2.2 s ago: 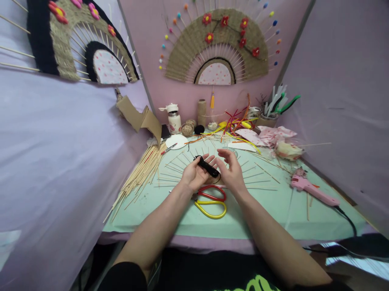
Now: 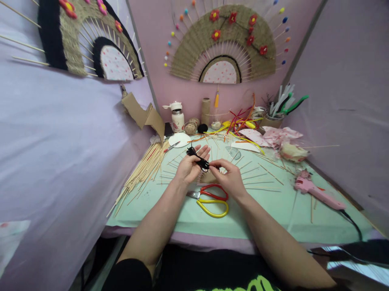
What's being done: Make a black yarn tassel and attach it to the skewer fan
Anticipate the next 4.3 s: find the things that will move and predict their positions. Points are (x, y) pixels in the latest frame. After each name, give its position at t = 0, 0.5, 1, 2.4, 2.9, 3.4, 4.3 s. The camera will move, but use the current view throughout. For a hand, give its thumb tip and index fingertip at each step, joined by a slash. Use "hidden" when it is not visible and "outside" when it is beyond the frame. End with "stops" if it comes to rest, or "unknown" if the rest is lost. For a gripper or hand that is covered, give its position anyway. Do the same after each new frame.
left hand: (201, 161)/(200, 146) (200, 160)/(199, 144) (200, 160)/(198, 146) (203, 161)/(200, 148) (207, 159)/(205, 150) (198, 152)/(200, 148) (193, 150)/(195, 150)
right hand: (211, 166)/(209, 167) (213, 167)/(208, 166) (209, 169)/(205, 169) (210, 167)/(212, 163) (210, 167)/(214, 167) (213, 166)/(215, 162) (208, 168)/(207, 170)

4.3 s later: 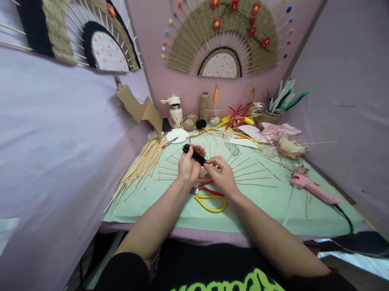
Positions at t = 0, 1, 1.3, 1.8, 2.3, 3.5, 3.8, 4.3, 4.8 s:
black yarn bundle: (196, 155) (200, 155) (197, 155) (193, 152) (195, 153) (212, 153) (215, 153) (212, 153) (216, 154)
left hand: (192, 146)/(193, 146) (204, 153)/(201, 142) (200, 153)/(197, 139) (194, 149)/(190, 138) (197, 149)/(194, 137) (188, 144)/(190, 146) (217, 154)/(221, 165) (209, 148)/(215, 161) (213, 153)/(219, 162)
right hand: (206, 164)/(206, 166) (210, 159)/(211, 165) (212, 157)/(209, 164) (204, 166)/(203, 168) (210, 162)/(207, 162) (217, 152)/(218, 155) stops

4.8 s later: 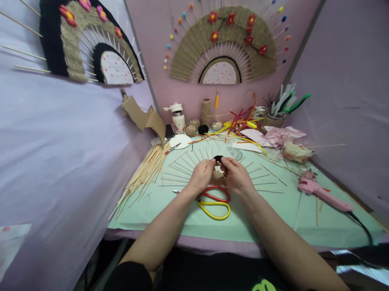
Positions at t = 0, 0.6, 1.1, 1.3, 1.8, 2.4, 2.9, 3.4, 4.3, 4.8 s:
black yarn bundle: (218, 160) (208, 159) (202, 161) (200, 159) (219, 163) (214, 171) (215, 176) (210, 180) (206, 179) (210, 173)
left hand: (215, 159)/(221, 167) (204, 154)/(213, 152) (201, 152)/(205, 154) (202, 151)/(204, 157) (218, 167)/(220, 171) (218, 158)/(218, 168) (223, 160)/(222, 171) (223, 167)/(222, 175) (220, 165)/(217, 173) (217, 161)/(214, 169)
right hand: (221, 158)/(222, 161) (213, 164)/(214, 167) (207, 169)/(209, 170) (206, 169)/(208, 170) (215, 162)/(215, 160) (220, 161)/(217, 154) (221, 160)/(220, 163) (220, 162)/(220, 167) (217, 162)/(218, 170) (222, 158)/(212, 156)

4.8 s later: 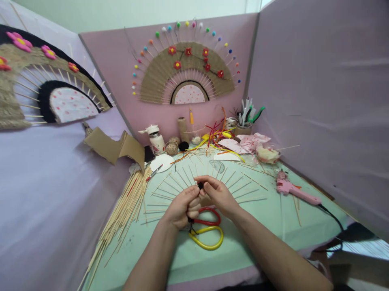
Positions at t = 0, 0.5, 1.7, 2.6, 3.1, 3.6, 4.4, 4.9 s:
black yarn bundle: (196, 202) (196, 210) (207, 180) (207, 181) (210, 185) (200, 203) (198, 205) (197, 209)
left hand: (200, 187)/(200, 195) (204, 187)/(205, 196) (199, 186)/(198, 184) (197, 184)/(199, 185) (190, 181)/(192, 181) (202, 185)/(207, 192) (205, 187)/(204, 195) (207, 191)/(208, 198)
right hand: (204, 183)/(195, 181) (200, 186)/(204, 195) (217, 170)/(215, 172) (218, 169)/(215, 171) (216, 171)/(213, 174) (202, 186)/(201, 190) (203, 188)/(201, 187) (204, 188)/(205, 193)

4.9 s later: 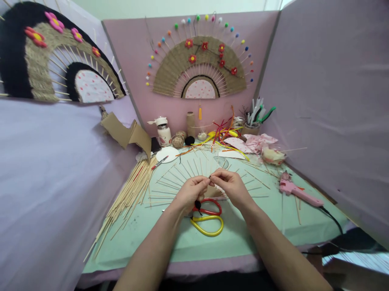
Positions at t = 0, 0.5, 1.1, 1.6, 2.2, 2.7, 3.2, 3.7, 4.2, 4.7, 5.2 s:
black yarn bundle: (201, 195) (189, 180) (180, 178) (178, 176) (175, 176) (181, 182) (183, 181) (186, 181) (186, 181) (189, 181) (191, 182)
short black yarn strand: (180, 158) (180, 158) (180, 153) (192, 105) (179, 162) (179, 163) (186, 166) (185, 167) (186, 160) (188, 160) (195, 163)
left hand: (212, 178)/(211, 186) (190, 164)/(191, 171) (176, 160)/(179, 169) (173, 160)/(176, 168) (170, 158)/(172, 165) (180, 161)/(182, 168) unknown
right hand: (209, 177)/(210, 182) (191, 152)/(189, 154) (182, 152)/(182, 154) (193, 92)/(195, 91) (182, 157)/(184, 162) (183, 163)/(186, 165) (186, 162)/(188, 166) (187, 165)/(185, 164) (187, 169)/(183, 164) (188, 163)/(192, 166) (196, 161)/(196, 162)

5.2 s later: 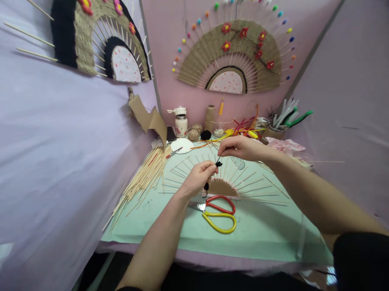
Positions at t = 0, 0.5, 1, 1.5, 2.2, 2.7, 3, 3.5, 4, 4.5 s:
black yarn bundle: (211, 175) (207, 163) (213, 161) (217, 161) (211, 159) (215, 161) (207, 157) (205, 165) (209, 163) (217, 169)
short black yarn strand: (219, 157) (214, 151) (214, 152) (213, 153) (212, 152) (213, 152) (210, 154) (211, 151) (216, 161) (221, 163)
left hand: (218, 164)/(216, 172) (207, 161)/(209, 167) (212, 161)/(215, 167) (214, 164)/(216, 169) (209, 160)/(211, 166) (212, 162)/(214, 168) (205, 157)/(208, 163) (205, 156)/(208, 160) (208, 158)/(212, 155) (210, 155)/(212, 159)
right hand: (219, 155)/(218, 156) (213, 165)/(213, 169) (214, 166)/(217, 170) (215, 160)/(219, 165) (213, 163)/(219, 169) (214, 158)/(217, 162) (209, 161)/(212, 169) (207, 156)/(207, 160) (216, 153)/(220, 159) (221, 155)/(228, 161)

